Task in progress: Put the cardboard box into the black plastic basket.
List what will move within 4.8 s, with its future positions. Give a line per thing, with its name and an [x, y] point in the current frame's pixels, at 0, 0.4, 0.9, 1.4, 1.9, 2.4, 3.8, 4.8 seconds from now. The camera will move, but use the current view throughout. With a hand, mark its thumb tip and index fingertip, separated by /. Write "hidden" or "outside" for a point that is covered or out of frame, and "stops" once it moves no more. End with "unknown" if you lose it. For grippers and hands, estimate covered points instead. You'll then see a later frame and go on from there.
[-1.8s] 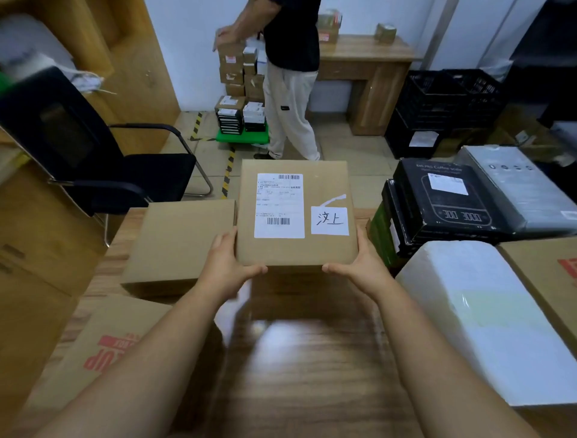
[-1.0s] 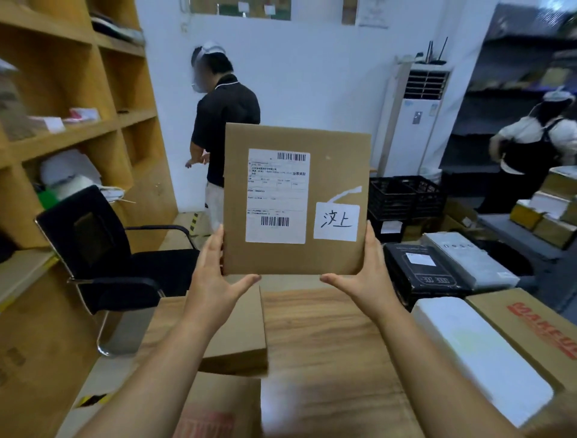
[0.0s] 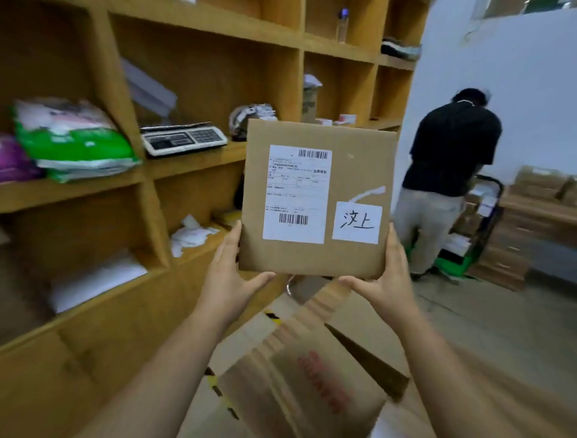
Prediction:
square cardboard box with labels: [317, 199] [83, 214] outside hidden hidden hidden hidden hidden
left hand: [275, 273]/[238, 218] [49, 320]/outside outside unknown
right hand: [340, 278]/[389, 220] [148, 292]/[184, 214] outside outside unknown

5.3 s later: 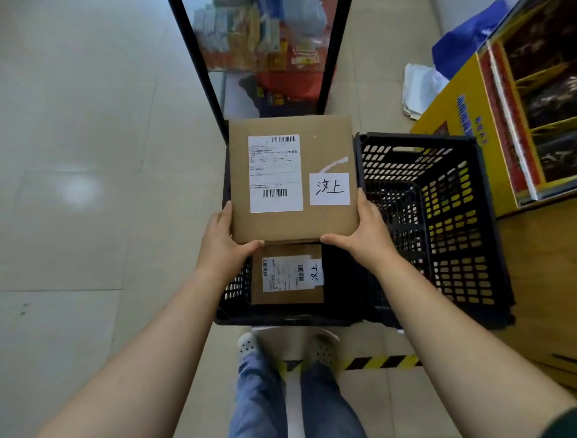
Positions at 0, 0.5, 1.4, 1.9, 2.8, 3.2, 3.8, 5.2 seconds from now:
square cardboard box with labels: [293, 179] [286, 193] [285, 183] [286, 181] [293, 191] [293, 191] hidden hidden
left hand: [264, 241]/[232, 200] [262, 242]/[244, 207] [261, 223]/[241, 202] [268, 219]/[244, 200] [272, 210]/[259, 178] [426, 159]/[404, 65] unknown
right hand: [321, 235]/[361, 186] [309, 238]/[337, 199] [310, 222]/[330, 194] [306, 219]/[328, 193] [322, 217]/[334, 180] [502, 190]/[534, 105] unknown

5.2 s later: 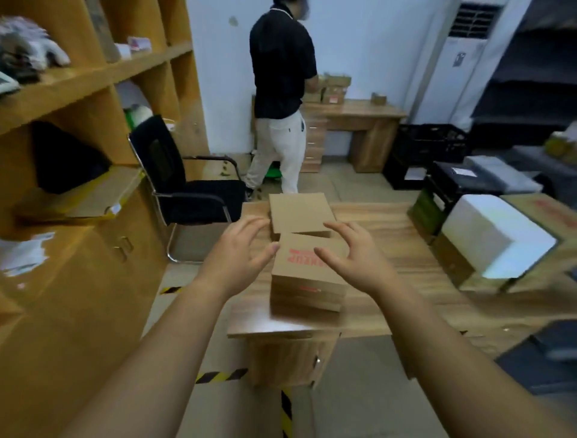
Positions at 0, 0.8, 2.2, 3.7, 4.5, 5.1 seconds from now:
small cardboard box with red print: [309, 268] [311, 254] [353, 235] [378, 140] [343, 109] [292, 98]
left hand: [276, 240]/[268, 216] [301, 274]/[289, 255] [369, 252]/[349, 220] [349, 182]/[330, 145] [315, 160]/[289, 115] [270, 154]/[236, 106]
right hand: [316, 247]/[324, 220] [328, 274]/[327, 259] [384, 245]/[382, 242] [389, 186]/[418, 141] [359, 163]/[394, 108] [309, 148]/[325, 88]

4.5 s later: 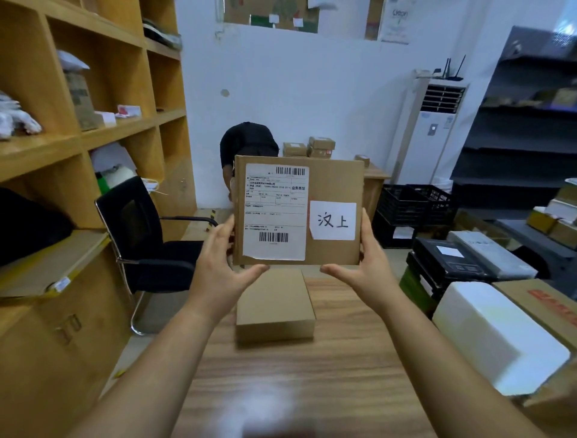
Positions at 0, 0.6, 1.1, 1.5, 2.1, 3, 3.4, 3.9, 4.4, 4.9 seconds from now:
small cardboard box with red print: [298, 210] [225, 200] hidden hidden hidden hidden hidden hidden hidden hidden
left hand: [266, 266]/[235, 213] [207, 261]/[162, 210] unknown
right hand: [322, 268]/[360, 206] [262, 248]/[281, 182] outside unknown

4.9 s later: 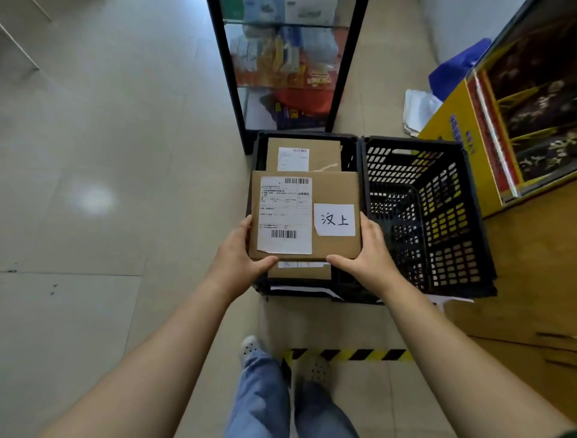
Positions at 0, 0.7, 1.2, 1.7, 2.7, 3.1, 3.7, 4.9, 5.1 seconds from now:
small cardboard box with red print: [305, 216] [301, 235] [303, 237] [301, 236] [315, 252] [315, 252] hidden hidden hidden
left hand: [277, 258]/[255, 214] [283, 262]/[273, 235] [285, 264]/[273, 235] [285, 261]/[268, 229] [335, 202]/[324, 165] outside unknown
right hand: [327, 256]/[356, 209] [318, 263]/[341, 229] [316, 264]/[338, 231] [314, 259]/[335, 231] [376, 209]/[388, 174] outside unknown

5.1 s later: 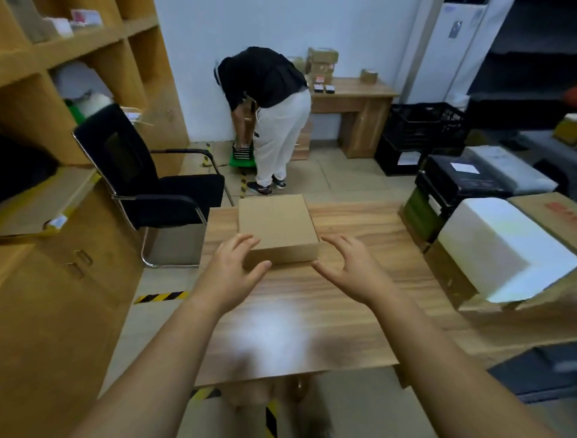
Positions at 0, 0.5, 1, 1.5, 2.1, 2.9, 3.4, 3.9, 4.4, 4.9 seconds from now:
flat square cardboard box with labels: [278, 228] [278, 228] [275, 225] [277, 212] [302, 198] [300, 215] [293, 231] [291, 204] [298, 81] [301, 67]
left hand: [268, 260]/[258, 236] [271, 243]/[260, 229] [256, 253]/[245, 237] [265, 225]/[251, 201] [300, 224]/[287, 197] [291, 246]/[269, 233] [277, 257]/[251, 240] [276, 236]/[258, 214] [269, 141]/[243, 98] [265, 134]/[236, 83]
right hand: [314, 261]/[322, 237] [303, 241]/[304, 230] [300, 244]/[307, 234] [304, 245]/[309, 241] [315, 196]/[314, 197] [323, 215]/[331, 210] [321, 251]/[327, 232] [317, 240]/[321, 208] [325, 146]/[357, 90] [327, 140]/[371, 77]

